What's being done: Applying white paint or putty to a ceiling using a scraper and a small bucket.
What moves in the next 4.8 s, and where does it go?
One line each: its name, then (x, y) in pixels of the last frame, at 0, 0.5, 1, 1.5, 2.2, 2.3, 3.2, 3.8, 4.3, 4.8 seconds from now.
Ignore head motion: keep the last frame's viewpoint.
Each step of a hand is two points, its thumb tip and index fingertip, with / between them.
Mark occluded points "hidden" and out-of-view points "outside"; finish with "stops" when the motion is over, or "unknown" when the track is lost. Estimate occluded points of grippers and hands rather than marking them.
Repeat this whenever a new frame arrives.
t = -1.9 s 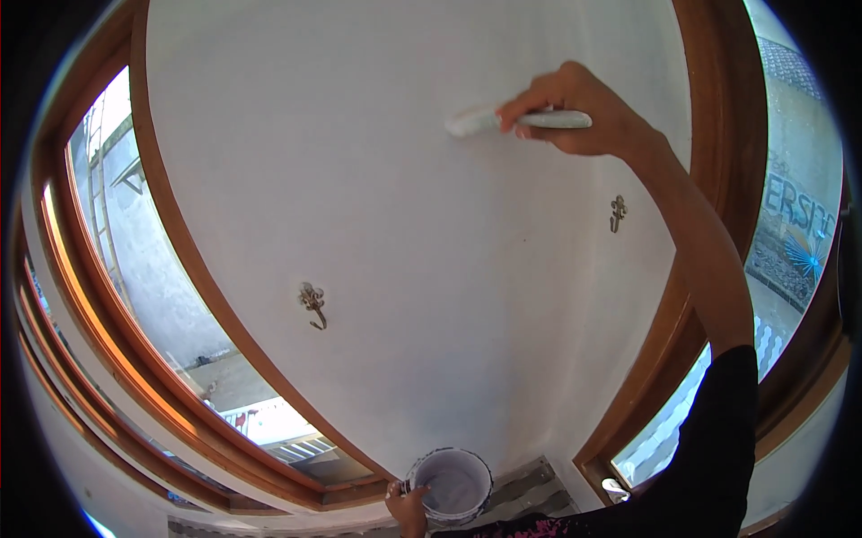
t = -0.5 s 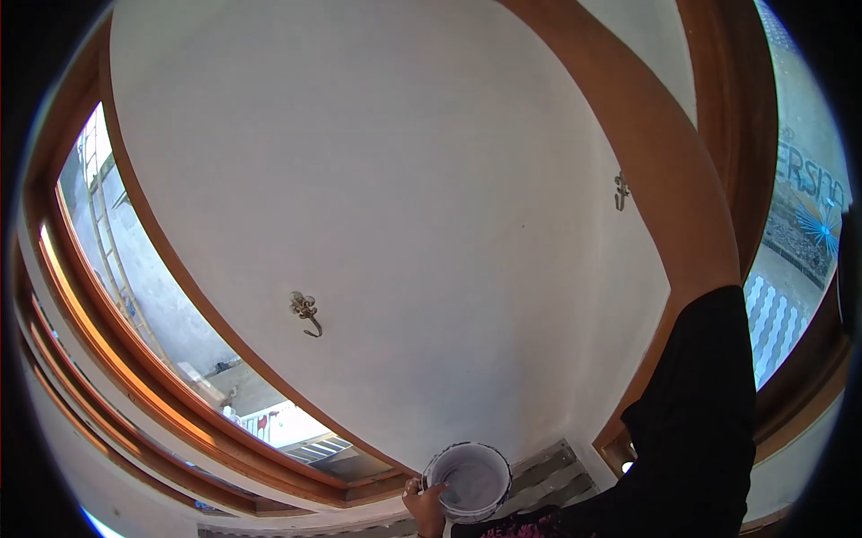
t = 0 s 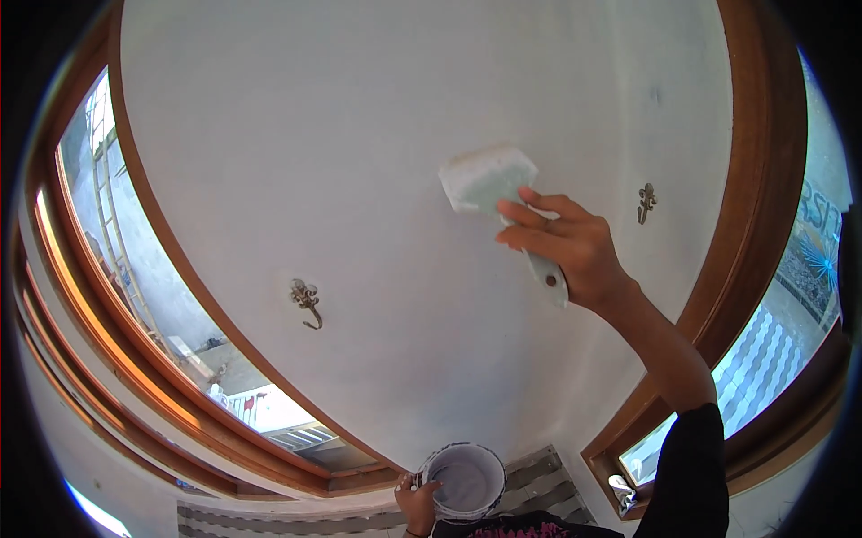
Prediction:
wide white paintbrush: (509, 213) outside (489, 194) (479, 213) (465, 237) (447, 148) (462, 265) (514, 122) (468, 73) (505, 350)
small paint bucket: (463, 480) (469, 481) (454, 483) (454, 481) (451, 479) (453, 480) (453, 481) (451, 483) (450, 485) (444, 488)
left hand: (436, 484)/(420, 484) (443, 485)/(429, 485) (421, 482)/(412, 482) (417, 483)/(409, 487) (417, 480)/(412, 483) (415, 481)/(411, 485) (425, 489)/(409, 488) (421, 493)/(408, 493) (422, 495)/(409, 493) (414, 498)/(396, 494)
right hand: (531, 238)/(514, 229) outside (515, 209)/(493, 202) outside (484, 246)/(468, 234) (463, 154)/(451, 142) (477, 293)/(462, 290) (527, 134)/(515, 111) (481, 101)/(468, 85) (520, 372)/(514, 369)

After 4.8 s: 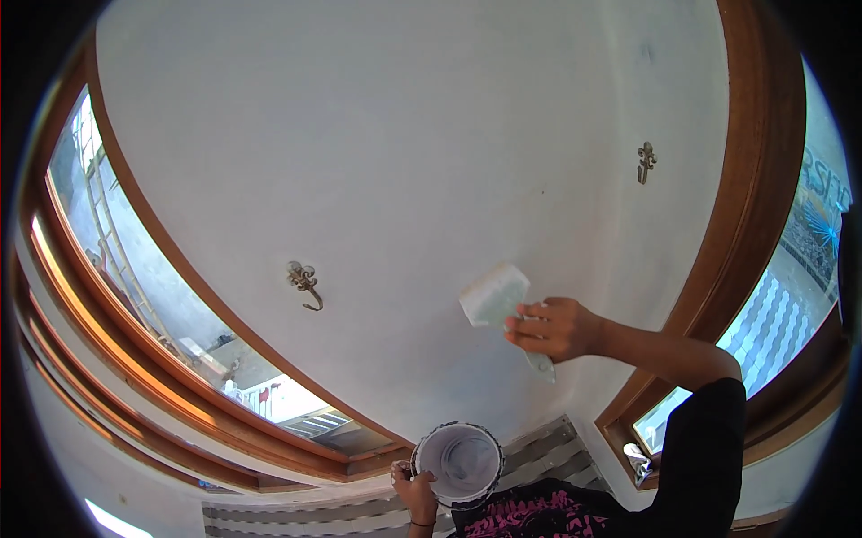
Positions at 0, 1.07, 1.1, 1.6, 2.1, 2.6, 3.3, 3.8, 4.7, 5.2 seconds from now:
wide white paintbrush: (509, 317) (472, 234) (479, 254) (499, 348) (430, 109) (450, 273) (409, 297) (278, 157) (436, 375) (342, 197)
small paint bucket: (458, 463) (461, 465) (460, 466) (459, 462) (457, 466) (454, 473) (448, 470) (436, 472) stops
left hand: (429, 474)/(411, 471) (432, 478)/(411, 465) (431, 478)/(410, 464) (430, 472)/(407, 457) (428, 476)/(405, 462) (424, 482)/(402, 471) (418, 479)/(399, 465) (408, 479)/(388, 466) stops
right hand: (526, 339)/(518, 336) (486, 255)/(472, 256) (494, 280)/(479, 284) (514, 362)/(504, 362) (413, 119)/(400, 98) (465, 302)/(452, 302) (415, 301)/(403, 296) (298, 173)/(270, 172) (451, 386)/(435, 386) (357, 206)/(318, 207)

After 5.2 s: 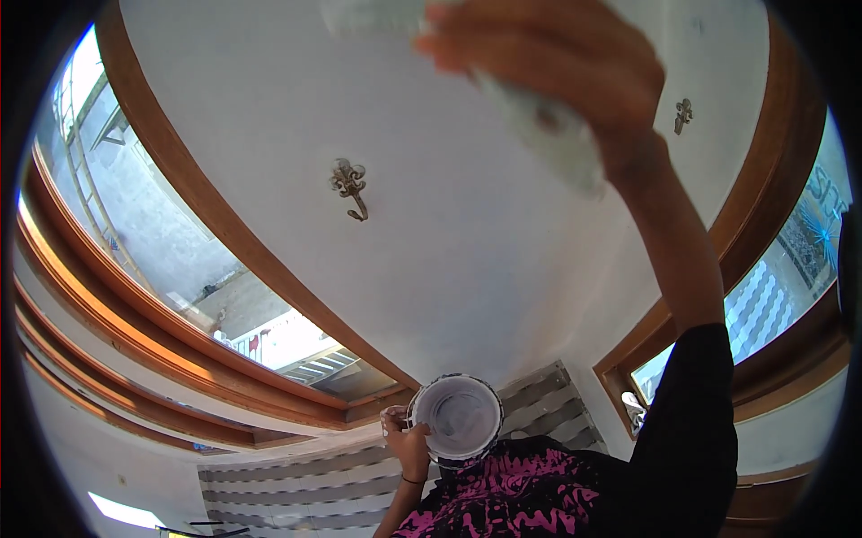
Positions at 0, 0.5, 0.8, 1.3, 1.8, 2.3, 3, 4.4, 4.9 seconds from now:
wide white paintbrush: (465, 61) (494, 248) (510, 310) (635, 137) hidden outside (629, 52) (524, 378) (521, 376)
small paint bucket: (455, 418) (453, 426) (459, 422) (474, 413) (474, 402) (477, 388) (482, 387) (508, 377) (506, 372)
left hand: (424, 426)/(404, 412) (424, 439)/(404, 424) (431, 431)/(409, 417) (447, 426)/(425, 413) (441, 410)/(426, 406) (445, 395)/(430, 387) (452, 396)/(434, 381) (488, 397)/(472, 391) (491, 398)/(474, 392)
right hand: (471, 78)/(441, 61) (507, 275)/(496, 278) (520, 332)/(514, 329) (643, 144)/(645, 133) unknown

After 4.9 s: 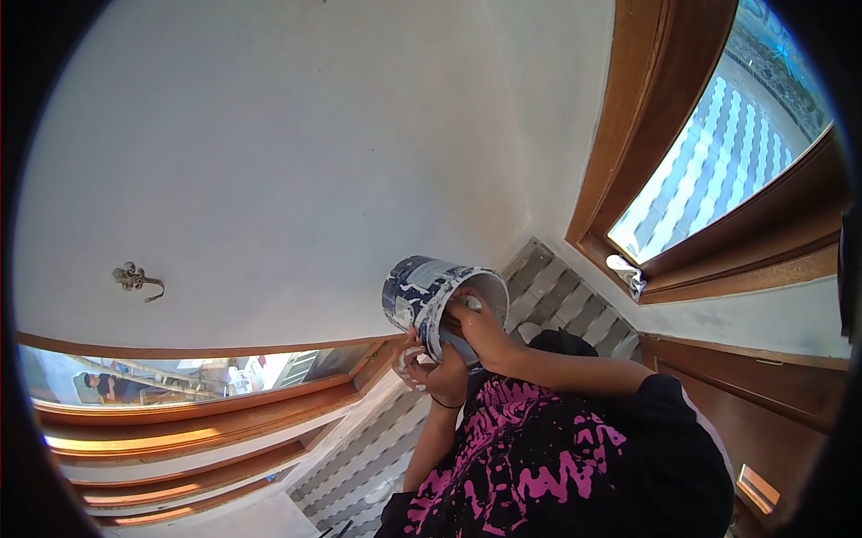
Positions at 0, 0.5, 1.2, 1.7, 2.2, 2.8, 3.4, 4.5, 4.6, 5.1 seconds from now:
wide white paintbrush: (463, 304) (498, 305) (515, 153) hidden hidden hidden hidden hidden hidden hidden
small paint bucket: (442, 308) (442, 307) (446, 281) (439, 294) (432, 312) (434, 316) (436, 327) (443, 327) (444, 330) (448, 323)
left hand: (439, 341)/(413, 346) (409, 326)/(379, 324) (400, 296)/(366, 283) (407, 314)/(376, 311) (388, 328)/(378, 333) (398, 333)/(385, 336) (401, 343)/(387, 346) (408, 348)/(395, 348) (408, 350)/(395, 350) (420, 340)/(391, 339)
right hand: (447, 301)/(447, 295) (518, 308)/(518, 304) (563, 144)/(538, 123) unknown

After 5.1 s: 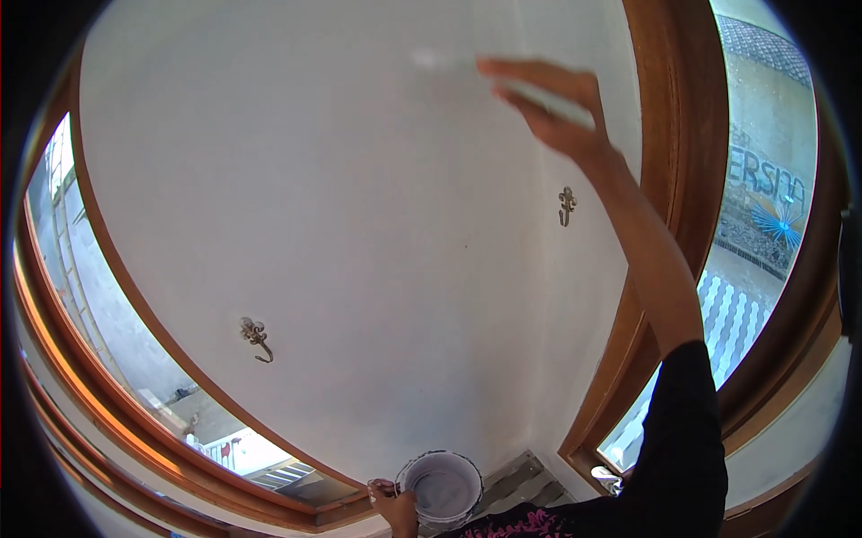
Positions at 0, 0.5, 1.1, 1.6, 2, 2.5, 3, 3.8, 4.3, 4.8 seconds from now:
wide white paintbrush: (501, 83) (474, 179) (543, 8) (534, 82) (443, 6) (468, 94) (489, 194) (476, 183) (468, 176) (444, 117)
left hand: (412, 494)/(387, 485) (400, 504)/(384, 499) (400, 495)/(387, 492) (401, 485)/(389, 481) (403, 491)/(392, 485) (394, 492)/(383, 487) (400, 491)/(390, 487) (400, 497)/(387, 493) (398, 498)/(388, 492) (410, 505)/(388, 497)
right hand: (502, 91)/(490, 66) (482, 202)/(468, 183) (506, 1)/outside (538, 81)/(533, 69) outside outside (495, 206)/(501, 201) outside (469, 199)/(467, 186) (453, 130)/(444, 123)

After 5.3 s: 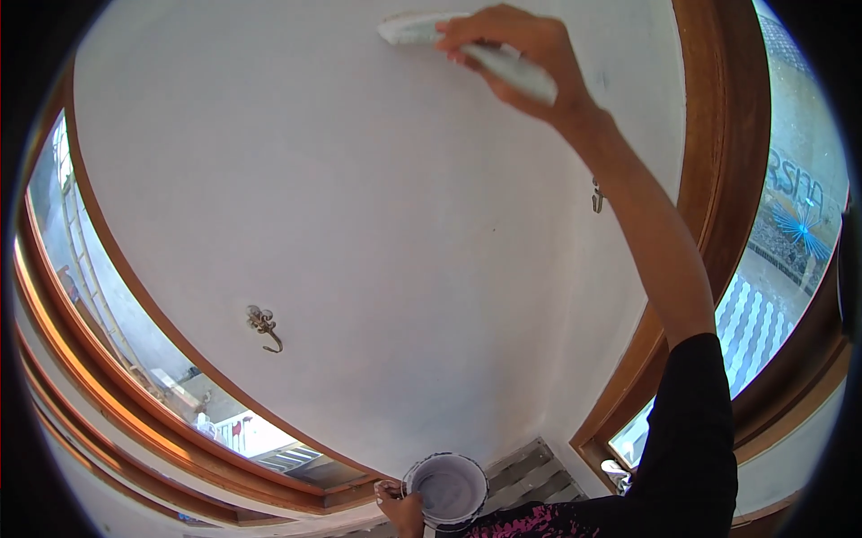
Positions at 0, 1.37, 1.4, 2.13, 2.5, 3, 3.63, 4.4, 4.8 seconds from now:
wide white paintbrush: (461, 46) (507, 330) (512, 338) (499, 475) (460, 469) (446, 480) (443, 481) (491, 465) (488, 454)
small paint bucket: (446, 490) (443, 494) (443, 493) (445, 483) (440, 483) (434, 482) (437, 476) (445, 471) (446, 471)
left hand: (418, 496)/(394, 488) (414, 500)/(391, 492) (414, 498)/(391, 490) (417, 492)/(392, 478) (413, 491)/(375, 474) (416, 492)/(398, 489) (422, 492)/(402, 492) (417, 479)/(389, 474) (416, 480)/(389, 470)
right hand: (461, 61)/(449, 45) (512, 338)/(509, 340) (517, 347)/(513, 347) (508, 463)/(495, 468) (461, 473)/(463, 474) (449, 479)/(449, 479) (432, 477)/(437, 474) (511, 465)/(509, 457) (513, 446)/(493, 441)

